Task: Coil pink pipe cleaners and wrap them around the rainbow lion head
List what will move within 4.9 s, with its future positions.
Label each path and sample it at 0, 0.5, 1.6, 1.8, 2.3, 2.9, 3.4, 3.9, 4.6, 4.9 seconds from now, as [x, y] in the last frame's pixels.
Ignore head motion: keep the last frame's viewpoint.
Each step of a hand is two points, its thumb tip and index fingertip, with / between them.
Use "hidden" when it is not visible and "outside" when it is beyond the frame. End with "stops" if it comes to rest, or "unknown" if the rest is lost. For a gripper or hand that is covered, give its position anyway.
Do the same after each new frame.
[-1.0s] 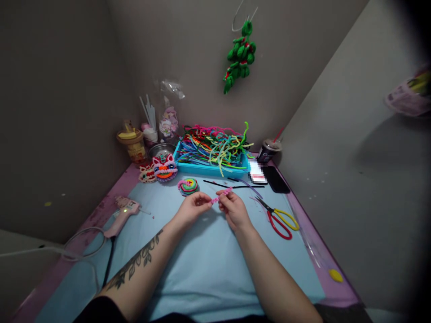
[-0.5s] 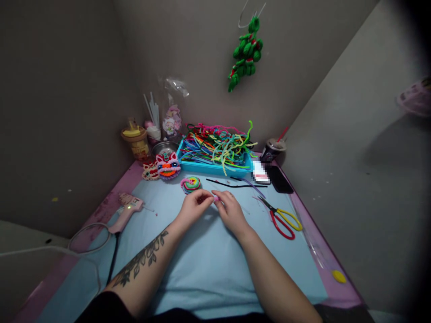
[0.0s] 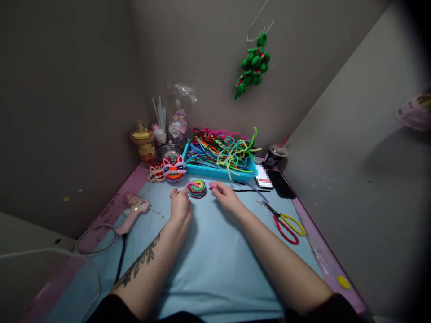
coiled pink pipe cleaner: [213, 187] [216, 186] [240, 190] [234, 193] [232, 190] [226, 192] [222, 192] [223, 192] [223, 193] [224, 197]
rainbow pipe cleaner lion head: [197, 188] [203, 186] [212, 188] [217, 190] [217, 189] [212, 189] [211, 187] [213, 189] stops
left hand: [188, 188]/[179, 186] [204, 190]/[201, 184] [212, 191]/[213, 186] [219, 199]/[219, 188] [218, 196]/[218, 189] [214, 191]/[214, 186] [216, 193]/[214, 186] [220, 196]/[216, 188] stops
right hand: [212, 190]/[209, 189] [214, 181]/[211, 183] [237, 187]/[232, 189] [235, 189]/[229, 193] [231, 192]/[225, 192] [226, 195]/[221, 193] [226, 195]/[220, 188] [224, 194]/[222, 193] [224, 194]/[223, 195] [224, 194]/[223, 196]

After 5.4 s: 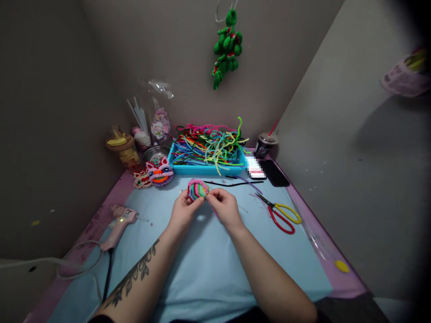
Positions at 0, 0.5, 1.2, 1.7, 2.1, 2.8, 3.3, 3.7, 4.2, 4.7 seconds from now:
left hand: [206, 199]/[202, 190] [205, 198]/[202, 190] [206, 198]/[201, 191] [205, 197]/[201, 191] [206, 197]/[202, 191] [202, 195]/[198, 189] [204, 196]/[199, 190] [199, 193]/[193, 188] [205, 198]/[199, 190] [200, 194]/[196, 187]
right hand: [208, 195]/[208, 197] [210, 192]/[211, 194] [209, 194]/[209, 197] [211, 195]/[208, 198] [211, 196]/[208, 199] [207, 197]/[206, 194] [210, 195]/[208, 194] [212, 194]/[210, 190] [216, 190]/[217, 191] [214, 194]/[207, 187]

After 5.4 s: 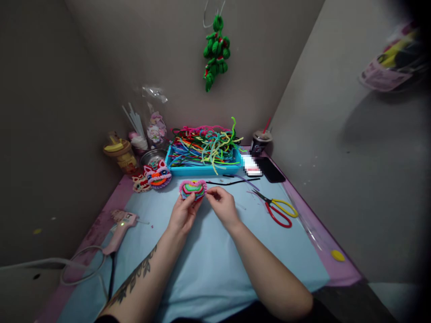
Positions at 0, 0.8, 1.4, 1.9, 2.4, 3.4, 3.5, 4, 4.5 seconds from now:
coiled pink pipe cleaner: [204, 187] [205, 187] [204, 186] [208, 185] [208, 185] [198, 173] [187, 165] [213, 182] [211, 188]
rainbow pipe cleaner lion head: [193, 189] [194, 191] [194, 189] [198, 190] [198, 191] [186, 185] [182, 184] [192, 189] [198, 192]
left hand: [196, 193]/[193, 187] [199, 194]/[195, 186] [194, 193]/[193, 187] [197, 195]/[197, 187] [199, 195]/[199, 189] [186, 189]/[185, 186] [183, 188]/[182, 185] [194, 192]/[193, 185] [202, 196]/[199, 188]
right hand: [207, 194]/[206, 194] [208, 191]/[210, 190] [207, 193]/[210, 191] [210, 193]/[213, 191] [211, 191]/[214, 190] [208, 198]/[210, 194] [219, 194]/[220, 192] [224, 185]/[223, 188] [216, 190]/[213, 187]

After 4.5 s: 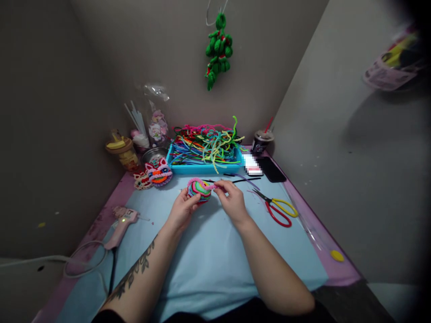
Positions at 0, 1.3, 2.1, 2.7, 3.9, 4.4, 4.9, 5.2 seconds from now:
coiled pink pipe cleaner: [211, 187] [206, 195] [205, 198] [207, 195] [203, 197] [208, 196] [206, 197] [209, 195]
rainbow pipe cleaner lion head: [199, 190] [200, 200] [201, 200] stops
left hand: [202, 194]/[200, 186] [203, 199]/[203, 195] stops
right hand: [217, 188]/[213, 186] [211, 195]/[207, 193] [207, 193]/[210, 205] [203, 200]/[204, 199] [206, 189]/[206, 193] [209, 191]/[211, 194] [210, 197]/[205, 199] [207, 196]/[206, 193]

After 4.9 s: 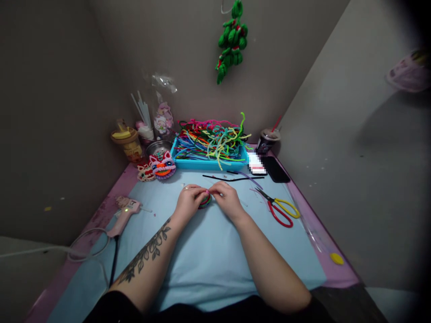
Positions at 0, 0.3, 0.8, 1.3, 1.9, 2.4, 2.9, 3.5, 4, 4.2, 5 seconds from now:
coiled pink pipe cleaner: [209, 192] [212, 191] [210, 192] [211, 189] [211, 193] [211, 193] [211, 194] [206, 192] [213, 192] [217, 188] [212, 180]
rainbow pipe cleaner lion head: [203, 198] [203, 198] [203, 198] [202, 197] [202, 198] [202, 197] [201, 198] [198, 198] [206, 191] [207, 189] [203, 186]
left hand: [207, 193]/[209, 193] [207, 194]/[208, 192] [206, 196]/[208, 193] [206, 195]/[207, 191] [209, 194]/[209, 194] [210, 194]/[209, 189] [211, 195]/[212, 194] [188, 190]/[187, 182] [197, 189]/[196, 183] [204, 193]/[206, 185] [200, 188]/[201, 181]
right hand: [213, 192]/[208, 194] [210, 191]/[210, 188] [209, 194]/[208, 195] [214, 187]/[215, 189] [211, 195]/[213, 194] [212, 190]/[214, 193] [212, 195]/[216, 193] [199, 209]/[202, 184] [205, 202]/[207, 181] [210, 196]/[212, 178] [216, 183]/[213, 179]

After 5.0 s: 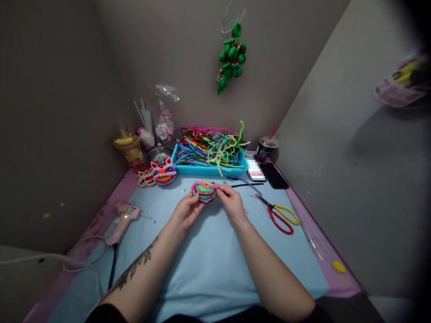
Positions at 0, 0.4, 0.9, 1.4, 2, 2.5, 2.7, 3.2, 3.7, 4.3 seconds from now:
right hand: [217, 189]/[214, 185] [215, 191]/[216, 189] [213, 193]/[215, 189] [217, 190]/[218, 187] [217, 191]/[214, 186] [214, 192]/[215, 186] [213, 193]/[215, 188] [216, 191]/[220, 189] [215, 189]/[220, 191] [211, 191]/[216, 193]

